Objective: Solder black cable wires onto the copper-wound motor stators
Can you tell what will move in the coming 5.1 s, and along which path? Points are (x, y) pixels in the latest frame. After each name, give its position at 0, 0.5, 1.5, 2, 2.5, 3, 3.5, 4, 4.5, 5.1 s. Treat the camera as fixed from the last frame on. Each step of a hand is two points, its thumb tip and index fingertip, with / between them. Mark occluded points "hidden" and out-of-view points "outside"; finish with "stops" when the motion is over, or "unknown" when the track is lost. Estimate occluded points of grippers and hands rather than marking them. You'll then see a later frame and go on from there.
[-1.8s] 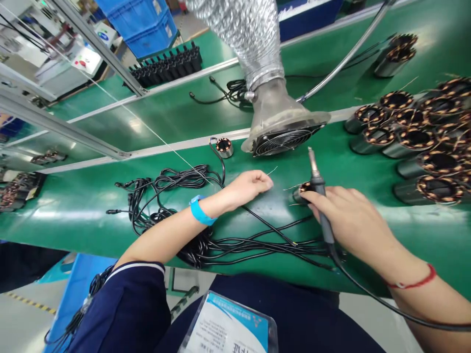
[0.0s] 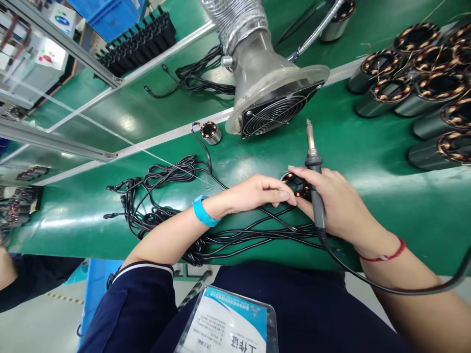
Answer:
soldering iron: (315, 181) (359, 192) (323, 189) (347, 170) (353, 200) (344, 208) (343, 206) (338, 196) (322, 186) (310, 188)
black cable: (177, 172) (175, 172) (169, 175) (174, 174) (182, 171) (185, 172) (187, 172) (184, 172) stops
thin silver solder wire: (151, 153) (151, 153) (151, 153) (151, 153) (160, 155) (172, 155) (174, 157) (166, 152) (165, 145) (165, 145)
left hand: (291, 197)/(290, 206) (286, 198)/(274, 197) (289, 195)/(276, 197) (277, 185)/(272, 188) (274, 178)/(269, 183) (273, 177)/(268, 182) (275, 176)/(268, 182) (270, 175)/(269, 177) (279, 176)/(272, 182) (269, 180)/(267, 186)
right hand: (292, 193)/(288, 169) (313, 194)/(323, 161) (285, 195)/(297, 170) (305, 183)/(317, 153) (333, 198)/(336, 177) (333, 209)/(329, 196) (341, 211)/(329, 199) (310, 193)/(328, 160) (286, 178)/(293, 151) (286, 184)/(282, 160)

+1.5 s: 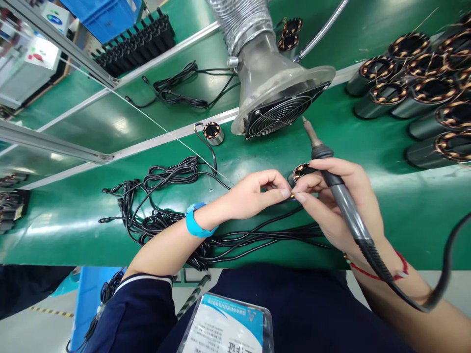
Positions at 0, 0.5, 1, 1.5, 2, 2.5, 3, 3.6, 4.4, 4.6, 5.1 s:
soldering iron: (337, 186) (356, 168) (366, 197) (357, 206) (356, 204) (351, 193) (333, 184) (319, 187) (363, 223) (360, 226) (355, 223)
thin silver solder wire: (162, 129) (162, 129) (165, 153) (177, 153) (180, 155) (172, 150) (173, 143) (173, 143) (179, 154) (182, 156) (183, 158)
left hand: (300, 193)/(286, 197) (284, 184)/(280, 188) (280, 178)/(277, 182) (279, 177)/(276, 182) (281, 175)/(276, 182) (277, 175)/(277, 176) (287, 176)/(281, 181) (276, 180)/(274, 186) (279, 181)/(278, 189) stops
right hand: (296, 194)/(309, 168) (312, 182)/(324, 152) (345, 196)/(348, 175) (345, 207)/(341, 194) (354, 208)/(340, 197) (321, 191)/(340, 158) (295, 177)/(302, 149) (293, 183)/(290, 159) (340, 221)/(349, 203) (337, 223)/(341, 208) (333, 224)/(336, 208)

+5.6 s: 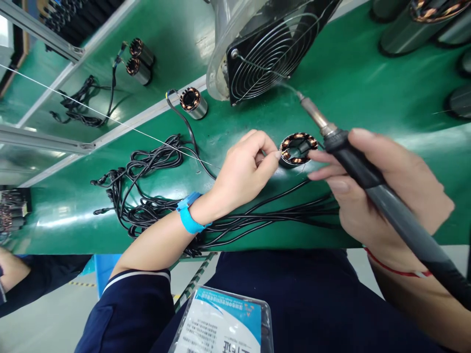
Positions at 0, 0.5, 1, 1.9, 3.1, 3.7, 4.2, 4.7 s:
soldering iron: (364, 176) (334, 165) (327, 166) (341, 156) hidden (344, 163) (310, 162) (315, 165)
copper-wound motor stator: (297, 151) (297, 151) (297, 151) (297, 151) (297, 151) (296, 151) (291, 156) (292, 164)
thin silver solder wire: (140, 132) (134, 114) (134, 114) (134, 114) (155, 135) (145, 131) (134, 141) (134, 141)
left hand: (272, 153)/(271, 161) (273, 154)/(273, 162) (275, 163)/(281, 167) (269, 162)/(272, 168) (275, 166)/(275, 170) (275, 165)/(275, 169) (275, 156)/(272, 170) (281, 155)/(273, 161)
right hand: (320, 178)/(347, 130) (296, 159)/(296, 122) (289, 161)/(288, 125) (304, 160)/(307, 120) unknown

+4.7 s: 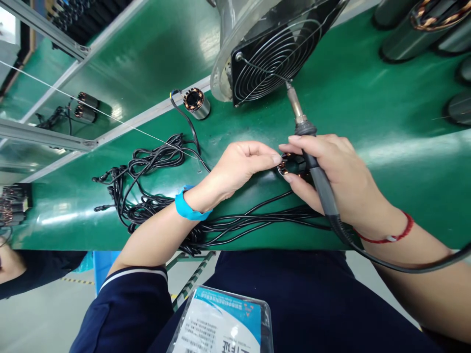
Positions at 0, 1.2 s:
soldering iron: (315, 167) (366, 155)
copper-wound motor stator: (293, 166) (254, 150)
left hand: (282, 157)/(274, 162) (228, 131)/(234, 140)
right hand: (286, 174)/(281, 142) (318, 152)/(339, 107)

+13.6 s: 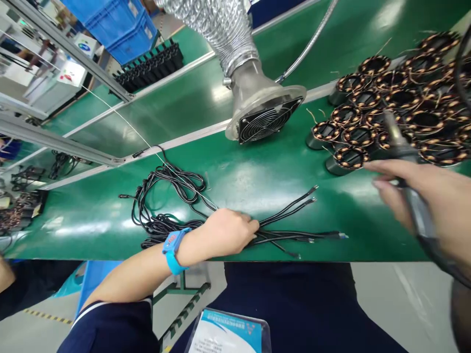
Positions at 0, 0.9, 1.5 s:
soldering iron: hidden (355, 162) (307, 194)
copper-wound motor stator: (347, 161) (334, 164) (282, 191)
bundle of black cables: (221, 233) (222, 227) (206, 242)
left hand: (250, 232)/(245, 232) (282, 224)/(263, 213) (246, 176)/(250, 185)

